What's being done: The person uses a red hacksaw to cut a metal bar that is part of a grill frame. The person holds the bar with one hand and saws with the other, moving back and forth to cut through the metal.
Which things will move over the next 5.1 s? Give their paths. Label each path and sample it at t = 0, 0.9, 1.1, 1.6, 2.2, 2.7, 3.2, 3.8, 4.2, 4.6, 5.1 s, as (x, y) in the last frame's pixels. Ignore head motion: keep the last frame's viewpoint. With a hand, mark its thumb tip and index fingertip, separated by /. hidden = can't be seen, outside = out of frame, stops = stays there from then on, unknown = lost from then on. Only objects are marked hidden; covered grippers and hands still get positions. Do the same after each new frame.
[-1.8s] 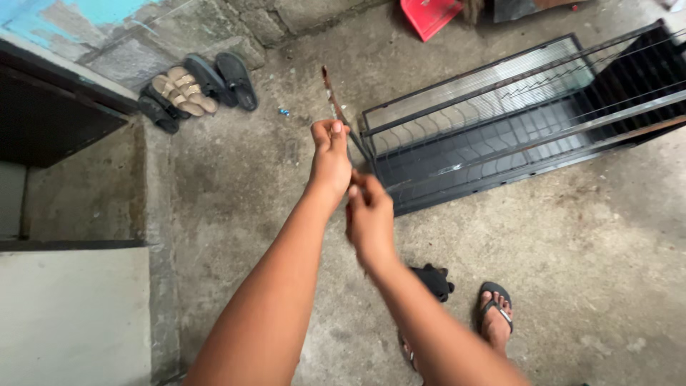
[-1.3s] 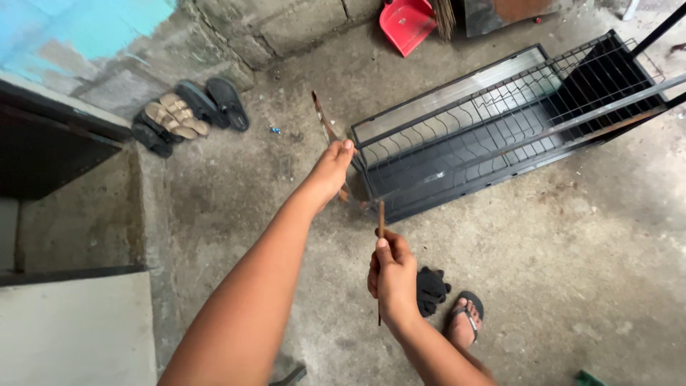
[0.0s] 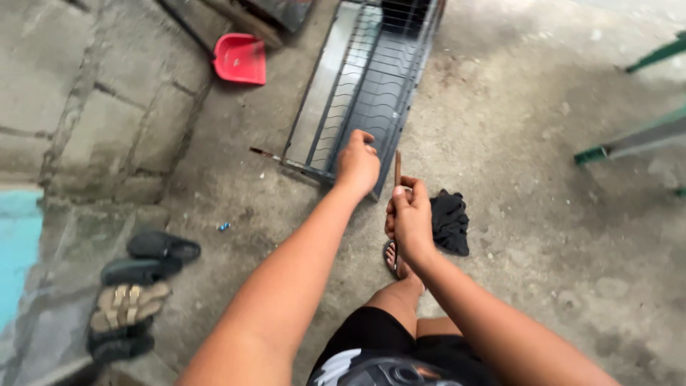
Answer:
black metal dish rack: (370, 86) (397, 57) (396, 61) (395, 67) stops
rusty flat metal file: (397, 198) (367, 179) (371, 177) (369, 177) (370, 186) (379, 175) (380, 173) (378, 173) (380, 170) (381, 170) (370, 185)
left hand: (367, 144)/(369, 137) (382, 99)/(382, 90) (383, 98)/(382, 91) (381, 94)/(376, 95) (388, 90)/(380, 89) (389, 89)/(381, 92) (390, 83)/(381, 90) stops
right hand: (397, 189)/(397, 181) (377, 155)/(377, 146) (377, 158)/(377, 146) (376, 161)/(377, 148) (378, 165)/(378, 155) (380, 157)/(379, 146) (379, 156)/(379, 144) (380, 157)/(379, 147) (378, 159)/(378, 147) (379, 151)/(380, 139) (376, 167)/(376, 156)

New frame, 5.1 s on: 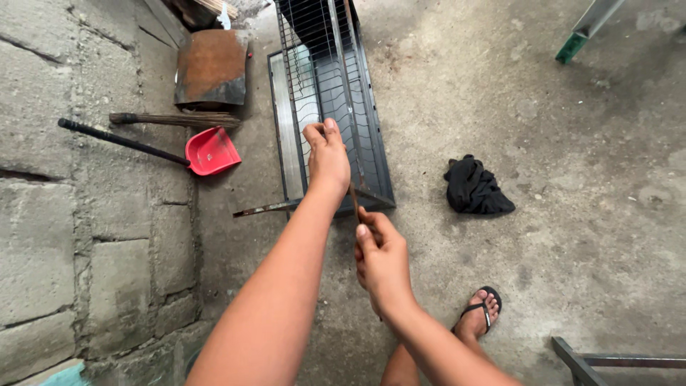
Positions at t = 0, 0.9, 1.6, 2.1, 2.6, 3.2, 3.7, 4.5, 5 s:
black metal dish rack: (330, 102) (322, 104) (324, 101) (327, 99) (323, 101) (317, 102) (322, 99) (318, 99) (317, 104)
rusty flat metal file: (362, 234) (365, 235) (360, 231) (360, 209) (359, 226) (391, 228) (359, 234) (354, 234) (357, 215)
left hand: (329, 119)/(327, 131) (334, 113)/(329, 120) stops
right hand: (358, 211)/(354, 199) (359, 218)/(360, 188) (352, 200)/(349, 175) (353, 195)/(349, 172) (350, 200)/(346, 175) (393, 213)/(381, 195) (348, 205)/(346, 183) (346, 203)/(344, 180) (350, 194)/(344, 176)

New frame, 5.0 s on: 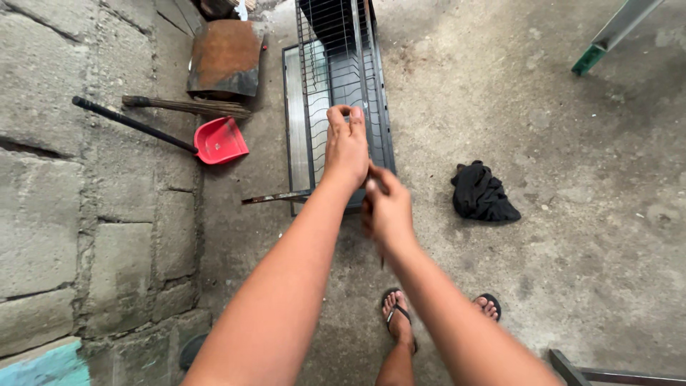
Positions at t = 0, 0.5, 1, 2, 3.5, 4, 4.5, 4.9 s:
rusty flat metal file: (374, 209) (372, 208) (370, 236) (375, 202) (369, 197) (366, 224) stops
right hand: (368, 188)/(363, 170) (365, 186)/(358, 171) (366, 205)/(363, 181) (366, 187)/(358, 169) (361, 190)/(356, 167) (361, 194)/(359, 173) (368, 207)/(367, 186) (363, 192)/(361, 168)

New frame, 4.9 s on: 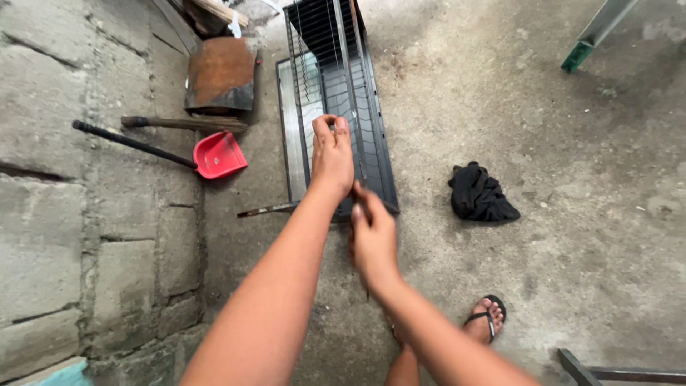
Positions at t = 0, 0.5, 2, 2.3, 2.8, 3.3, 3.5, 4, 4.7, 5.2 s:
black metal dish rack: (334, 106) (320, 111) (287, 113) (287, 113) (290, 113) (279, 116) stops
rusty flat metal file: (360, 231) (372, 237) (367, 191) (363, 188) (383, 204) (387, 216) (382, 216) (382, 212) (360, 198) (367, 206)
left hand: (339, 118)/(333, 120) (328, 128)/(334, 141) (369, 171)/(372, 177) (368, 168)/(372, 174) (376, 174)/(383, 194) (378, 188)/(386, 206) (377, 184)/(383, 205) (374, 187)/(383, 206) (365, 175)/(368, 186) (358, 175)/(375, 179)
right hand: (355, 202)/(353, 180) (369, 244)/(370, 229) (365, 198)/(369, 197) (410, 121)/(412, 124) (401, 123)/(391, 122) (403, 135)/(398, 119) stops

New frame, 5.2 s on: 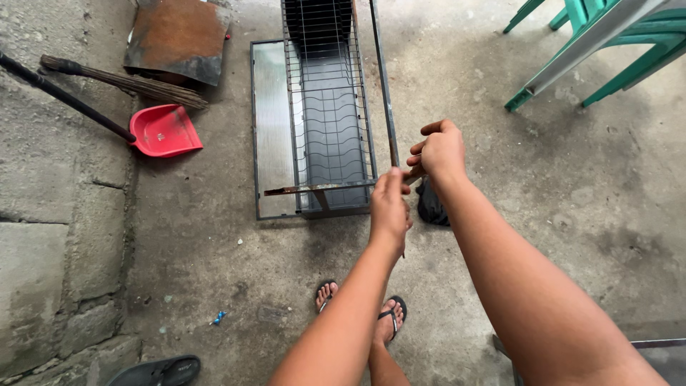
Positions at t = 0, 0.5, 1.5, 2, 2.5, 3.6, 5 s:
black metal dish rack: (326, 112) (321, 112) (326, 108) (325, 110) (323, 111) (327, 120) (305, 100)
rusty flat metal file: (400, 206) (413, 211) (422, 217) (416, 217) (416, 217) (383, 210) (332, 189)
left hand: (395, 176)/(407, 180) (407, 179)/(417, 201) (415, 183)/(424, 206) (410, 186)/(420, 207) (410, 186)/(422, 206) (373, 189)/(387, 199) (319, 180)/(316, 175)
right hand: (435, 144)/(425, 130) (435, 144)/(425, 131) (437, 144)/(429, 130) (436, 143)/(426, 130) (435, 142)/(428, 129) (440, 114)/(438, 113) (328, 184)/(326, 201)

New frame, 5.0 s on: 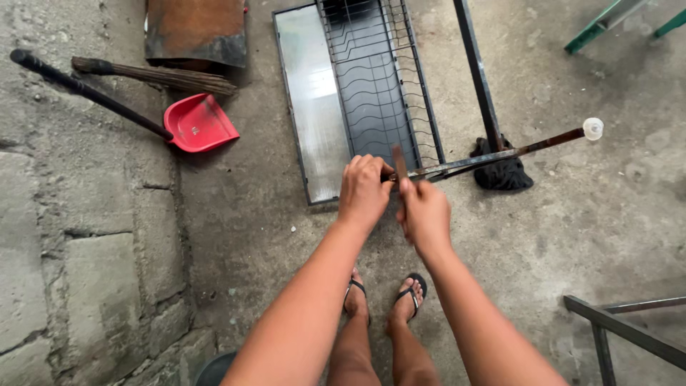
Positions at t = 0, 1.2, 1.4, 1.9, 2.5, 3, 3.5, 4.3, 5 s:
black metal dish rack: (375, 96) (381, 104) (380, 104) (381, 105) (383, 101) (379, 102) (382, 100) (374, 107) (384, 112)
rusty flat metal file: (406, 191) (405, 203) (401, 192) (401, 193) (398, 184) (411, 213) (417, 203) (441, 214) (418, 213)
left hand: (390, 182)/(387, 177) (385, 186)/(383, 180) (385, 187)/(383, 182) (385, 187)/(382, 181) (380, 186)/(379, 179) (379, 188)/(378, 181) (381, 186)/(377, 180) (401, 185)/(393, 180) (383, 198)/(377, 186)
right hand: (402, 186)/(400, 204) (403, 192)/(403, 213) (404, 191)/(402, 214) (396, 187)/(396, 210) (396, 183)/(395, 205) (403, 194)/(406, 218) (415, 193)/(414, 216) (435, 198)/(431, 221) (417, 213)/(415, 227)

